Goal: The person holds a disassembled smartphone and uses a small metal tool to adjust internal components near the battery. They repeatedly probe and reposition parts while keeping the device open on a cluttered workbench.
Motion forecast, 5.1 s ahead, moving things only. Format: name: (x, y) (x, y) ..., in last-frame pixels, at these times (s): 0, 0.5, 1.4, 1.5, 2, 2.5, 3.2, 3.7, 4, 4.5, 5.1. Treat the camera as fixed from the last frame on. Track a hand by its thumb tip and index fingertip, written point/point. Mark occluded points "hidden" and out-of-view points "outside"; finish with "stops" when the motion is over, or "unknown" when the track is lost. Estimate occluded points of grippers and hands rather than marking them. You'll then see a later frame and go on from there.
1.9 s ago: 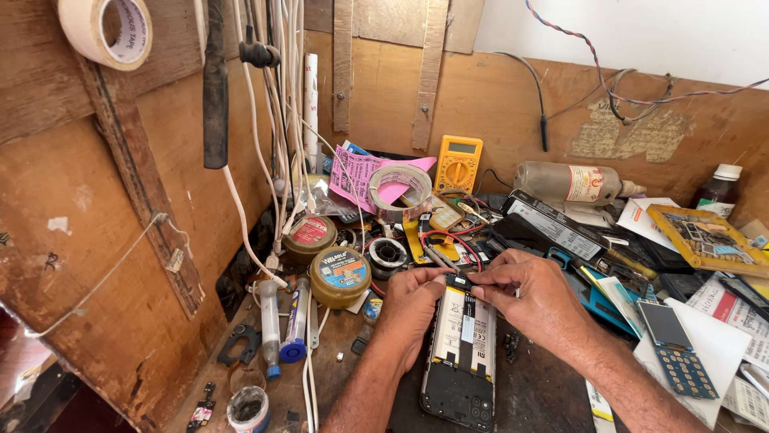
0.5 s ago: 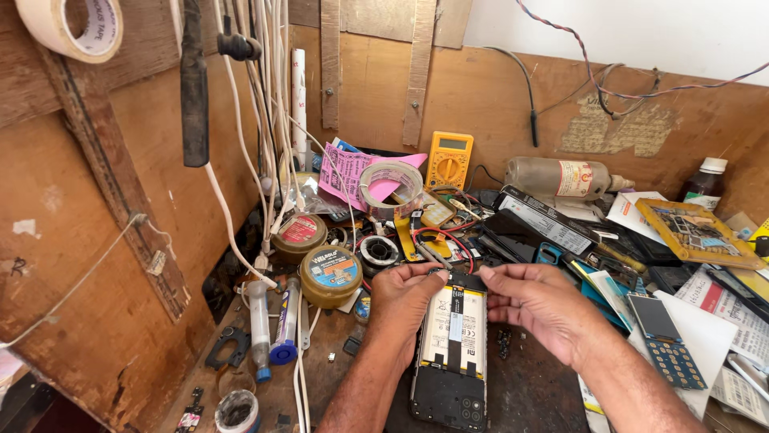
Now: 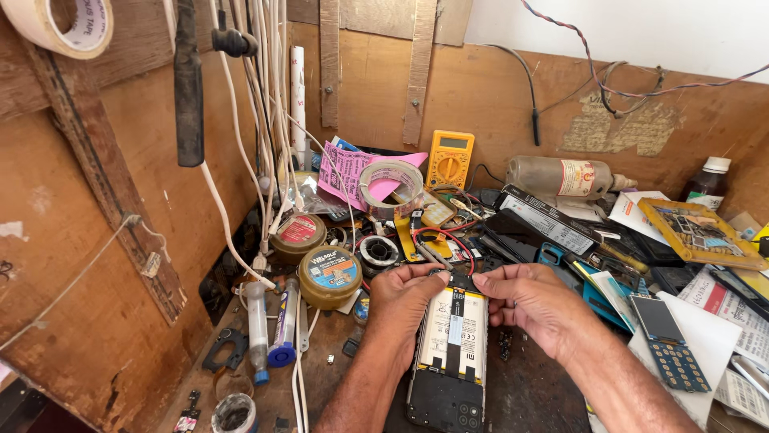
opened smartphone with exposed battery: (452, 351) (451, 352) (450, 349) (451, 349) (452, 352) (454, 356) (451, 351) (452, 354) (451, 348) (456, 337) (480, 238)
left hand: (446, 276)/(443, 269) (444, 276)/(442, 270) (424, 260)/(444, 275) (421, 261)/(442, 273) (437, 272)/(441, 276) (441, 275)/(444, 278) (436, 269)/(442, 275) (437, 274)/(443, 277) (429, 268)/(434, 271) (429, 258)/(435, 253) (493, 268)/(475, 227)
right hand: (479, 278)/(480, 285) (471, 279)/(480, 288) (462, 281)/(470, 292) (463, 281)/(471, 292) (465, 282)/(473, 294) (454, 280)/(469, 292) (454, 269)/(465, 285) (448, 274)/(460, 289) (485, 276)/(480, 292) (481, 302)/(473, 312) (525, 251)/(521, 250)

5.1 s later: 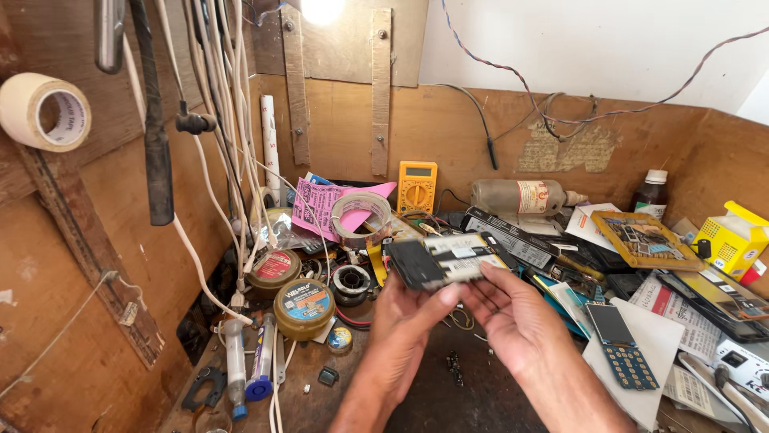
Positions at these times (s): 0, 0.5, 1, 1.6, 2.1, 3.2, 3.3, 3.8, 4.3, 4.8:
opened smartphone with exposed battery: (445, 260) (409, 261) (418, 267) (424, 275) (426, 278) (428, 275) (427, 277) (425, 274) stops
left hand: (450, 289)/(436, 251) (386, 230)/(420, 228) (375, 232)/(438, 239) (382, 236)/(446, 249) (385, 241)/(447, 252) (389, 241)/(449, 246) (384, 237)/(445, 243) (374, 235)/(439, 239) (378, 229)/(433, 221) (376, 234)/(436, 230)
right hand: (489, 268)/(486, 268) (464, 304)/(466, 301) (458, 297)/(464, 276) (464, 315)/(461, 303) (449, 319)/(455, 300) (434, 333)/(424, 312) (441, 328)/(454, 291) (461, 323)/(471, 294) (473, 297)/(463, 309) (465, 303)/(460, 314)

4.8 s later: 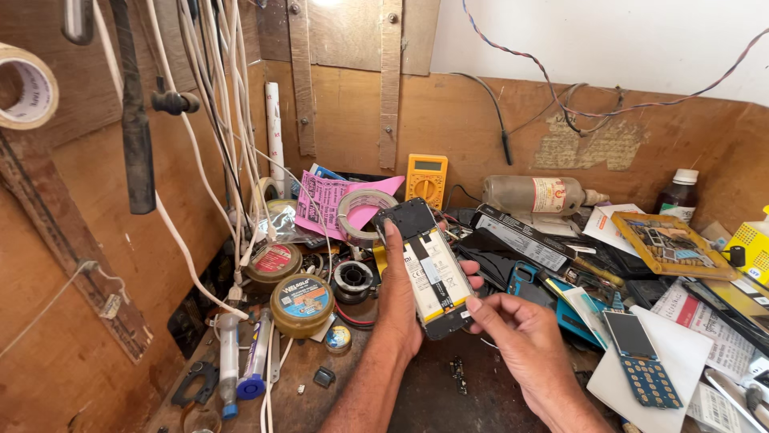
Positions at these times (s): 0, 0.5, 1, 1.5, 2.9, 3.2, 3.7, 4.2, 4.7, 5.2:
left hand: (381, 229)/(445, 227) (461, 313)/(439, 268) (452, 319)/(443, 282) (444, 308)/(435, 277) (443, 311)/(439, 280) (444, 310)/(440, 278) (451, 315)/(445, 282) stops
right hand: (473, 305)/(467, 316) (485, 296)/(473, 302) (469, 305)/(469, 322) (493, 290)/(490, 300) (504, 380)/(516, 372) (507, 352)/(516, 350) (469, 305)/(470, 306) stops

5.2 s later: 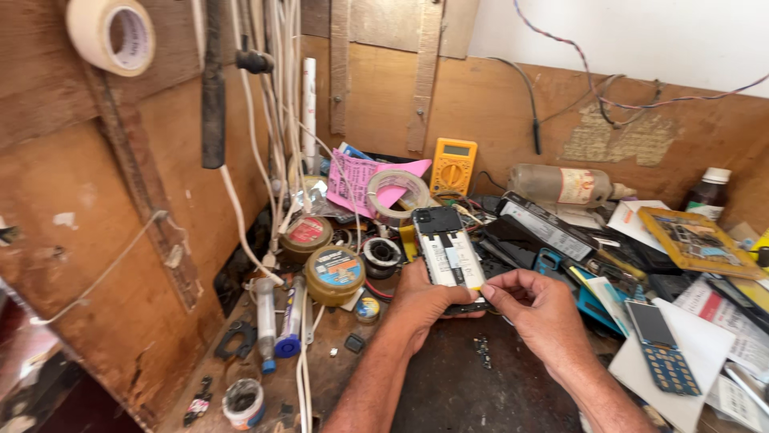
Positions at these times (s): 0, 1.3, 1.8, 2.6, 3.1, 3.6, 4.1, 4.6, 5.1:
small yellow screwdriver with black cap: (578, 277) (578, 277) (577, 276) (622, 229) (546, 259) (535, 272) (531, 279) (527, 282) (518, 279)
right hand: (487, 291)/(487, 292) (671, 295)/(663, 295) (582, 290)/(584, 278) (628, 219)/(641, 220) (536, 262)/(582, 219) (523, 272)/(563, 243) (518, 284)/(550, 245) (515, 287)/(546, 248) (506, 276)/(535, 256)

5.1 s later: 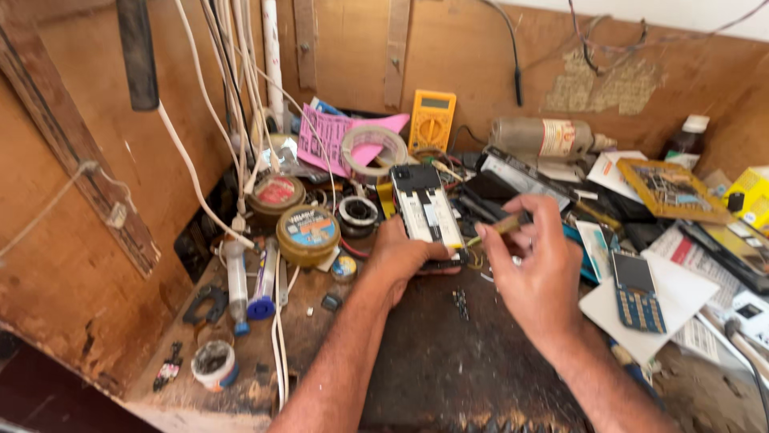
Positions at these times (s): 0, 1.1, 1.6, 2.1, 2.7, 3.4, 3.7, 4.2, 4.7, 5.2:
right hand: (485, 230)/(513, 208) (476, 221)/(485, 196) (472, 225)/(492, 203) (472, 226)/(484, 198) (474, 228)/(488, 205) (485, 228)/(498, 205) (473, 232)/(494, 215) (472, 232)/(484, 204) stops

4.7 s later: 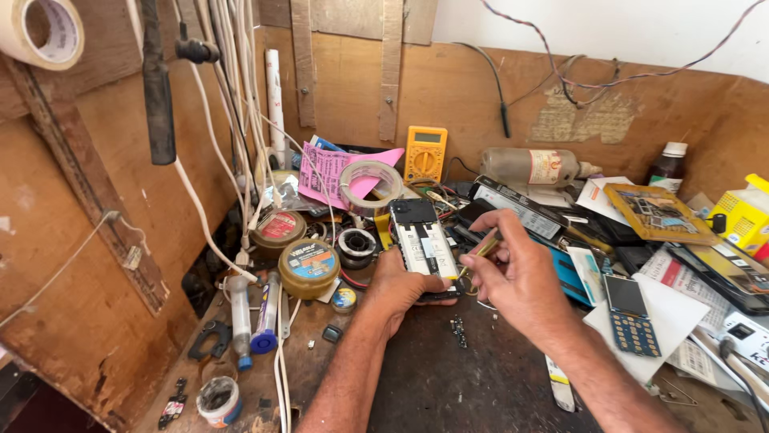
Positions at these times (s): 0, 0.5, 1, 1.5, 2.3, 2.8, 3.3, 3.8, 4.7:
small yellow screwdriver with black cap: (482, 248) (485, 248) (483, 250) (482, 249) (483, 250) (483, 250) (482, 253) (480, 251) (543, 274)
right hand: (465, 260)/(475, 232) (463, 257)/(480, 233) (468, 257)/(474, 229) (470, 255)/(477, 231) (470, 256)/(478, 232) (472, 255)/(480, 233) (459, 258)/(476, 244) (465, 255)/(480, 239) (531, 279)/(539, 289)

